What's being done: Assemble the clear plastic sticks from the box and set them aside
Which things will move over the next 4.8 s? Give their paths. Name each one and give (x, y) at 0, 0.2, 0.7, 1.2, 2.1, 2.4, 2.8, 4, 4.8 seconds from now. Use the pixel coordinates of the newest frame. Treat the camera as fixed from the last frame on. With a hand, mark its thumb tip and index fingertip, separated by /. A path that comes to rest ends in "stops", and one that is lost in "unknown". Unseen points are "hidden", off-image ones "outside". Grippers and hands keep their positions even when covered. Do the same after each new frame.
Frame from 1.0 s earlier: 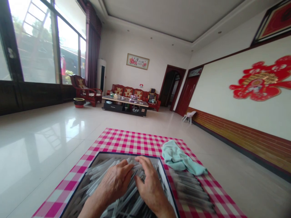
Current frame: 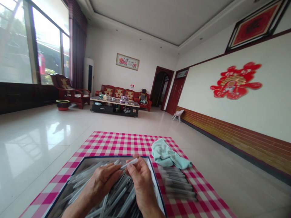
clear plastic pen: (129, 164) (128, 165) (164, 161) hidden hidden hidden hidden hidden hidden
clear plastic pen barrel: hidden hidden hidden hidden (122, 171) (120, 168) (127, 175) (120, 164) (124, 165)
left hand: (122, 171)/(122, 176) (123, 172)/(122, 178) (117, 165)/(120, 164) (113, 162)/(117, 162) (120, 169)/(125, 167) (119, 169)/(124, 167) (126, 179)/(130, 176) (119, 168)/(124, 160) (122, 170)/(128, 164)
right hand: (129, 164)/(131, 159) (126, 167)/(125, 163) (167, 162)/(161, 162) (169, 166)/(164, 168) (125, 198)/(119, 197) (132, 191)/(124, 191) (133, 179)/(129, 177) (125, 200)/(119, 200) (147, 151)/(150, 151)

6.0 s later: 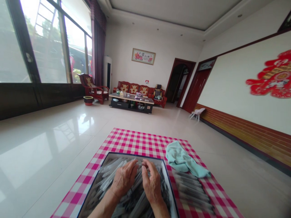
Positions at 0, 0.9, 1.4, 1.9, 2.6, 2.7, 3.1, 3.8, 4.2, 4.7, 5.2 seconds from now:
clear plastic pen barrel: (138, 163) (133, 161) (129, 158) (131, 158) (135, 163) (136, 164) (137, 164) (140, 179) (142, 180) (142, 182) (143, 184)
small black pen tip: hidden hidden hidden hidden (138, 167) (139, 165) (140, 165) (144, 179) (145, 180) (146, 182) (147, 183)
left hand: (136, 167)/(139, 163) (133, 162)/(133, 166) (129, 159)/(130, 159) (130, 160)/(132, 160) (134, 165)/(138, 159) (135, 166)/(139, 162) (136, 168)/(141, 164) (141, 182)/(142, 189) (141, 183)/(144, 182) (141, 185)/(145, 185) (141, 185)/(145, 187)
right hand: (145, 166)/(142, 162) (160, 179)/(157, 181) (146, 187)/(141, 189) (132, 184)/(132, 181) (139, 167)/(138, 168) (141, 165)/(140, 165) (142, 165)/(138, 163) (147, 181)/(143, 179) (147, 178)/(145, 183) (148, 182)/(147, 186) (149, 181)/(147, 186)

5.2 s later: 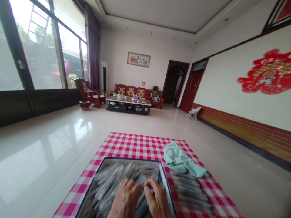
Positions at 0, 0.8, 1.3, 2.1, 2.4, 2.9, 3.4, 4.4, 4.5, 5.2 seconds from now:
clear plastic pen barrel: (140, 188) (140, 187) (133, 176) (120, 169) (126, 170) (120, 169) (118, 170) (119, 170) (119, 169) (129, 173)
left hand: (138, 190)/(142, 191) (138, 191)/(140, 196) (131, 178)/(133, 176) (123, 172)/(125, 165) (126, 179)/(127, 170) (122, 176)/(124, 170) (120, 175)/(121, 170) (119, 175)/(120, 170) (119, 175)/(120, 171) (126, 180)/(131, 172)
right hand: (145, 184)/(144, 189) (144, 184)/(145, 197) (152, 177)/(149, 191) (157, 175)/(149, 182) (151, 178)/(148, 177) (148, 197)/(142, 201) (148, 188)/(142, 190) (123, 196)/(123, 191) (125, 192)/(124, 189) (140, 174)/(134, 172)

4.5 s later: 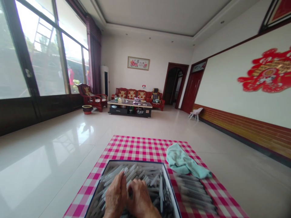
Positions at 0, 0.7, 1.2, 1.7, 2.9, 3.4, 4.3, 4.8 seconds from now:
clear plastic pen barrel: (124, 171) (134, 175) (139, 179) (142, 190) (144, 195) (144, 194) (152, 186) (185, 171)
clear pen cap: hidden (139, 176) (143, 178) (147, 189) (148, 193) (147, 193) hidden hidden
left hand: (124, 177)/(125, 173) (131, 182)/(135, 174) (136, 186)/(141, 179) (140, 193)/(139, 203) (138, 201)/(143, 204) (136, 202)/(143, 202) (142, 197)/(146, 190) (142, 194)/(144, 191)
right hand: (130, 194)/(129, 191) (144, 175)/(138, 174) (146, 176)/(143, 175) (147, 191)/(144, 189) (148, 188)/(148, 199) (147, 187)/(146, 196) (153, 185)/(149, 184) (188, 174)/(183, 171)

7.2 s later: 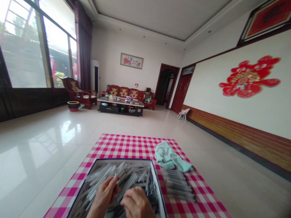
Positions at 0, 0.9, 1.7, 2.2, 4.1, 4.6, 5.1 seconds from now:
clear plastic pen barrel: hidden (119, 180) (128, 183) (126, 184) (121, 181) (128, 181) (131, 181)
thin pen refill: hidden hidden (140, 171) (135, 174) hidden hidden hidden
right hand: (127, 200)/(123, 204) (155, 174)/(153, 180) (134, 175)/(132, 178) (132, 181)/(131, 172) (154, 202)/(148, 209) (140, 182)/(138, 183) (138, 182)/(136, 179)

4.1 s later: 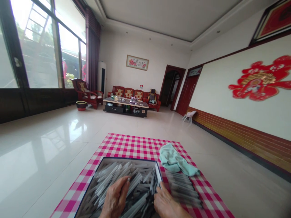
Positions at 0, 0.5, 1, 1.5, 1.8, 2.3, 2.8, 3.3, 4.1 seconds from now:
clear plastic pen barrel: (128, 180) (134, 181) (137, 181) (136, 182) (135, 182) (135, 184) (137, 185) stops
left hand: (129, 183)/(131, 179) (133, 186)/(137, 182) (135, 186)/(139, 181) (133, 186)/(136, 182) (134, 186)/(137, 183) (133, 187)/(137, 186) (135, 188)/(138, 189) (135, 189)/(137, 192) (135, 191)/(137, 193)
right hand: (160, 205)/(154, 211) (145, 182)/(144, 183) (143, 183)/(141, 180) (141, 181)/(140, 178) (140, 182)/(139, 180) (140, 183)/(138, 182) (142, 182)/(140, 189) (142, 185)/(141, 188) (142, 184)/(141, 193)

